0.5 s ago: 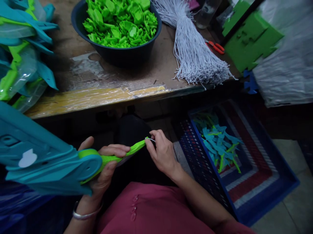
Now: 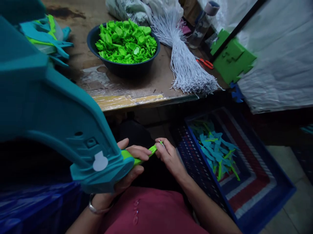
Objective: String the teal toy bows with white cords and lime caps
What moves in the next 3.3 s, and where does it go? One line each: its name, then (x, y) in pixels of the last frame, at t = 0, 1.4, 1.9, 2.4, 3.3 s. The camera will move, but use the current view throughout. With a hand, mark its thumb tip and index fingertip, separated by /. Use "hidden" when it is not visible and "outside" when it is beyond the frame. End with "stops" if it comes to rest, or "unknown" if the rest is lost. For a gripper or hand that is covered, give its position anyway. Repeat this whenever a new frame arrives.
teal and lime toy bow: (49, 98) (71, 171) (26, 202) (41, 233) outside
white cord: (161, 143) hidden hidden outside hidden
left hand: (142, 167)/(136, 145) (46, 196)/(74, 155) (7, 192)/(40, 172) outside/(63, 192) outside/(53, 225)

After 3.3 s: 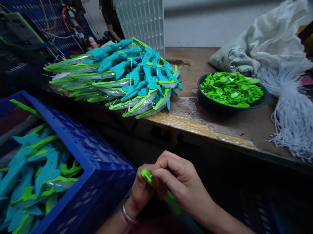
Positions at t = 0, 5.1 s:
teal and lime toy bow: (174, 205) (147, 164)
left hand: (140, 171)/(161, 195) (154, 166)/(159, 162)

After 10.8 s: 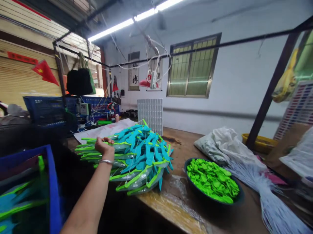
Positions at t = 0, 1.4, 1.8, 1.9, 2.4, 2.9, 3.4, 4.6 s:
teal and lime toy bow: (128, 133) (134, 132) stops
teal and lime toy bow: hidden outside outside outside (67, 152) outside outside outside
left hand: (98, 134)/(105, 136) outside outside outside (62, 141)/(62, 142) outside outside outside

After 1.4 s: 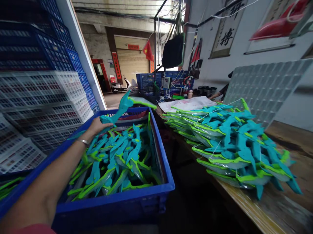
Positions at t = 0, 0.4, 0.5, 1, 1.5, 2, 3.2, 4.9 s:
teal and lime toy bow: (112, 119) (118, 97) (121, 96) (203, 114) outside outside outside outside
left hand: (110, 117)/(109, 120) (120, 90)/(120, 92) (125, 84)/(125, 86) (203, 103)/(204, 104) outside outside outside outside

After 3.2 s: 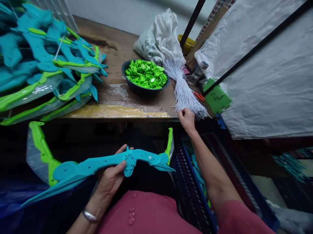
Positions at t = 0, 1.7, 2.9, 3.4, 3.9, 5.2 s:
teal and lime toy bow: (128, 159) (110, 162) (110, 159) (109, 159) (110, 158) outside
lime plastic cap: hidden (139, 71) (115, 163) (115, 163) (112, 162) hidden
left hand: (126, 158)/(126, 146) (102, 164)/(105, 150) (118, 168)/(114, 146) (118, 165)/(113, 146) (119, 164)/(116, 149) (115, 156)/(118, 149)
right hand: (181, 112)/(180, 114) (135, 71)/(136, 67) (117, 156)/(117, 158) (113, 158)/(116, 157) (108, 164)/(108, 150) (137, 74)/(137, 75)

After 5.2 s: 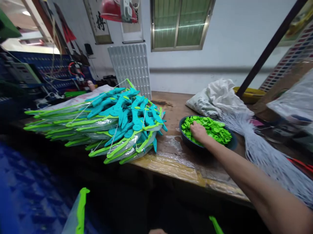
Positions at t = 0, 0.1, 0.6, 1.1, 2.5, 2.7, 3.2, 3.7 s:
teal and lime toy bow: (78, 215) (86, 218) outside outside outside outside outside outside
lime plastic cap: hidden hidden (204, 133) outside outside outside hidden hidden
left hand: outside/(168, 229) outside/(170, 222) outside/(165, 231) outside/(171, 233) unknown
right hand: (192, 128)/(191, 129) (193, 128)/(192, 129) (204, 138)/(201, 134) outside (175, 229)/(178, 217) outside/(178, 224) outside outside

